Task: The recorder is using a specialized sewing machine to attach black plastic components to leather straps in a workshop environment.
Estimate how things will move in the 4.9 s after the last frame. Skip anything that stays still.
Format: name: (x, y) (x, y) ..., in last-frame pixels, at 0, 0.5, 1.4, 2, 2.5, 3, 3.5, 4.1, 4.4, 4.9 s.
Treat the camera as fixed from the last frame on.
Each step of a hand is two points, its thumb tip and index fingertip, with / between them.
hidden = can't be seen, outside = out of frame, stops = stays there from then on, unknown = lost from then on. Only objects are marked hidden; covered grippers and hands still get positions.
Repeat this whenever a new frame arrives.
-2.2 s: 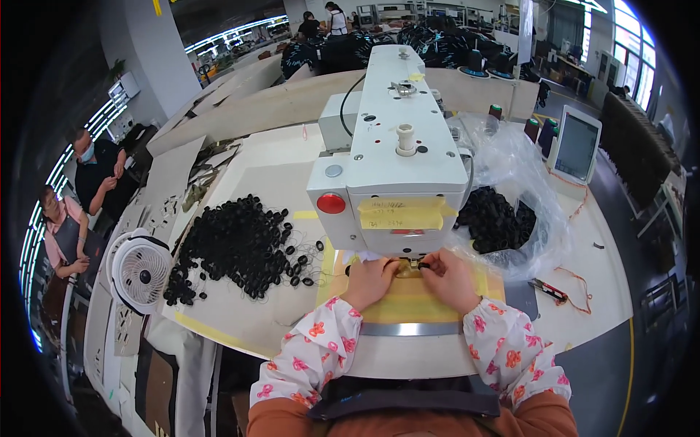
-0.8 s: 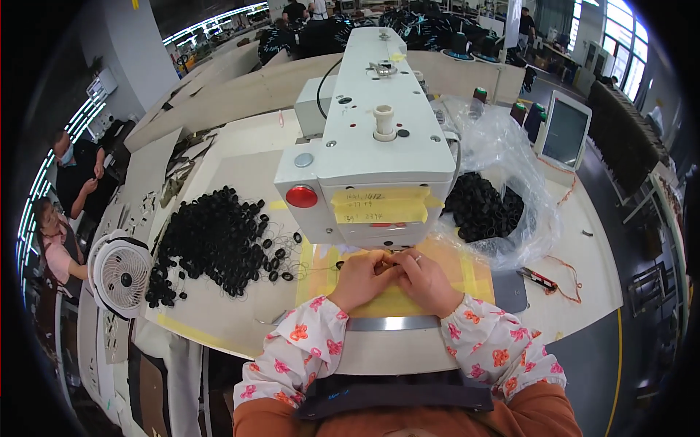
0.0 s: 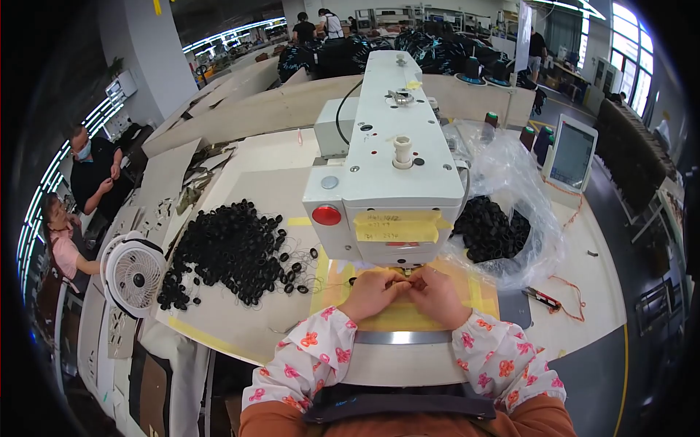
black loop: (402, 282) (406, 271) (406, 271) (405, 273) (406, 268) (407, 272) (355, 284) (352, 274) stops
black loop: hidden hidden hidden hidden hidden hidden (396, 318) (406, 283) (404, 272) (406, 277)
left hand: (406, 287)/(400, 281) (403, 277)/(397, 273) (397, 272)/(394, 269) (397, 275)/(390, 272) (397, 268)/(388, 262) (402, 292)/(406, 285) (403, 279)/(404, 280) (403, 289)/(402, 279) (399, 275)/(394, 272) (399, 276)/(391, 274)
right hand: (410, 288)/(412, 278) (413, 276)/(417, 271) (417, 271)/(419, 270) (418, 271)/(422, 270) (416, 267)/(420, 267) (410, 276)/(417, 275) (398, 323)/(397, 317) (410, 285)/(414, 281) (411, 276)/(415, 270) (416, 274)/(419, 272)

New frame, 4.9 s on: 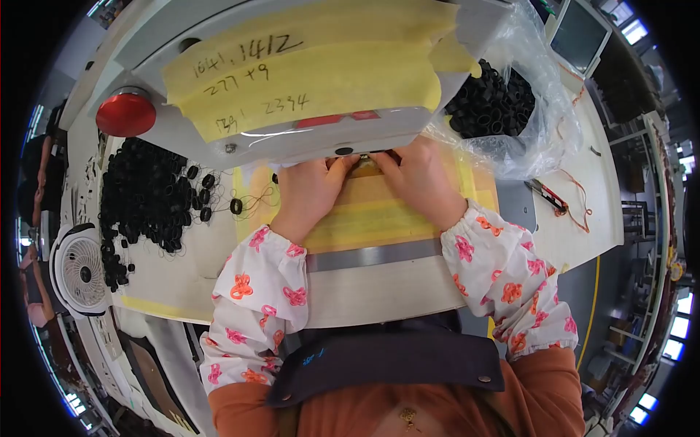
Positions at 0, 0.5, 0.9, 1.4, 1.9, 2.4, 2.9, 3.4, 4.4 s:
black loop: (364, 157) (366, 156) (364, 153) (364, 149) (360, 156) (316, 162) (275, 169) stops
black loop: hidden hidden hidden hidden hidden hidden (445, 117) (380, 164) (379, 170)
left hand: (353, 157)/(341, 155) (353, 154)/(347, 150) (354, 153)/(345, 151) (355, 150)/(345, 150) (341, 162)/(325, 163) (300, 164)/(294, 155) (346, 158)/(334, 151) (337, 149)/(330, 154) (345, 172)/(347, 170)
right hand: (378, 153)/(382, 149) (381, 152)/(384, 147) (381, 150)/(386, 143) (380, 148)/(387, 142) (384, 142)/(395, 140) (452, 111)/(451, 111) (448, 123)/(449, 113) (384, 169)/(374, 155) (384, 168)/(377, 161)

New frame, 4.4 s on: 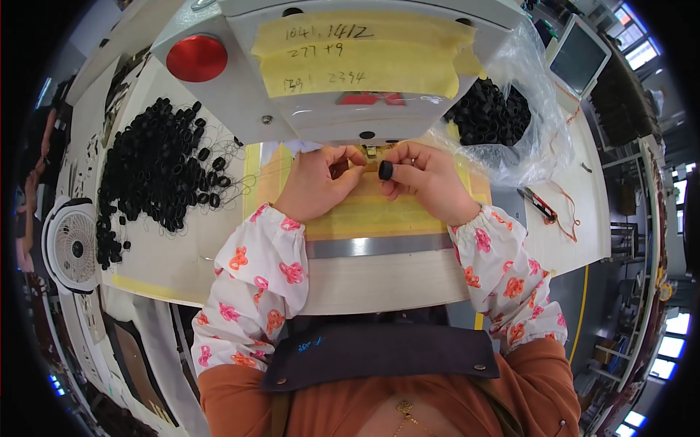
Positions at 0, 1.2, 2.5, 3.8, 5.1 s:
black loop: (385, 169) (356, 172) (351, 177) (369, 153) (372, 155)
left hand: (352, 170)/(354, 169) (378, 180)/(364, 173) (370, 185)/(366, 181) (363, 158)/(355, 153) (360, 153)/(353, 148)
right hand: (390, 167)/(384, 161) (380, 185)/(368, 162) (376, 190)/(372, 182) (385, 155)/(386, 149) (387, 151)/(393, 148)

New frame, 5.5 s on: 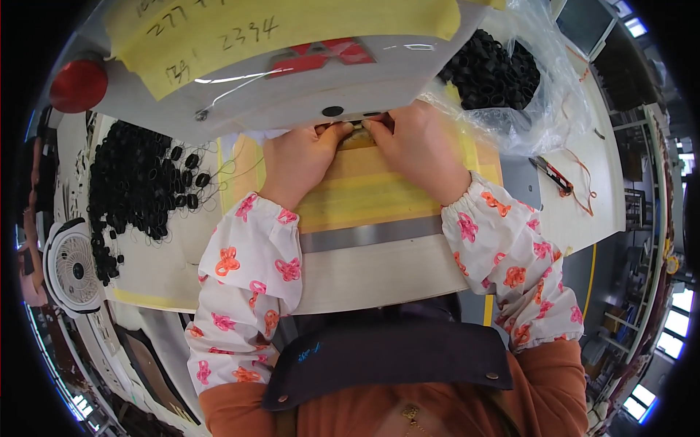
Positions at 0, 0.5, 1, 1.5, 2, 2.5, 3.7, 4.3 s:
black loop: hidden hidden hidden (367, 167) (347, 142) (355, 127) (359, 130) (356, 123)
left hand: (342, 126)/(334, 122) (343, 125)/(331, 121) (358, 168)/(362, 158) (346, 143)/(338, 142) (344, 151)/(343, 135) (346, 131)/(336, 128) (350, 125)/(337, 119) (345, 124)/(335, 123)
right hand: (374, 121)/(383, 117) (369, 123)/(377, 121) (359, 142)/(365, 135) (365, 180)/(361, 173) (356, 146)/(365, 134) (371, 125)/(377, 122) (378, 122)/(382, 118) (373, 120)/(377, 116)

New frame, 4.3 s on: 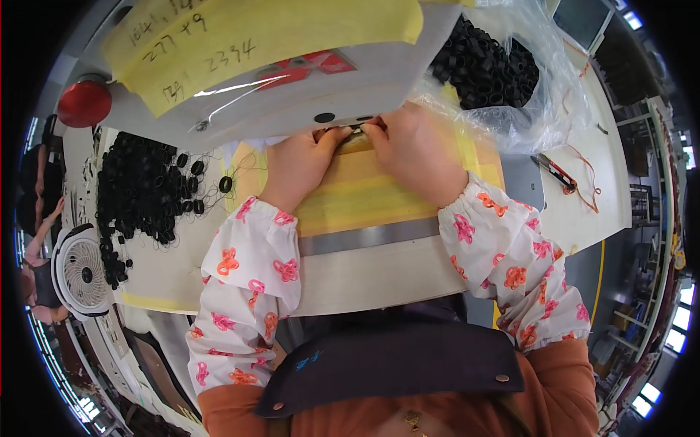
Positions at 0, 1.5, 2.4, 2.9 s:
black loop: (355, 129) (270, 155) hidden hidden
black loop: hidden hidden (372, 149) (353, 156)
left hand: (345, 130)/(336, 130) (342, 136)/(329, 128) (342, 145)/(345, 141) (358, 170)/(352, 151)
right hand: (372, 126)/(376, 122) (408, 68)/(400, 55) (377, 149)/(369, 135) (367, 161)/(367, 151)

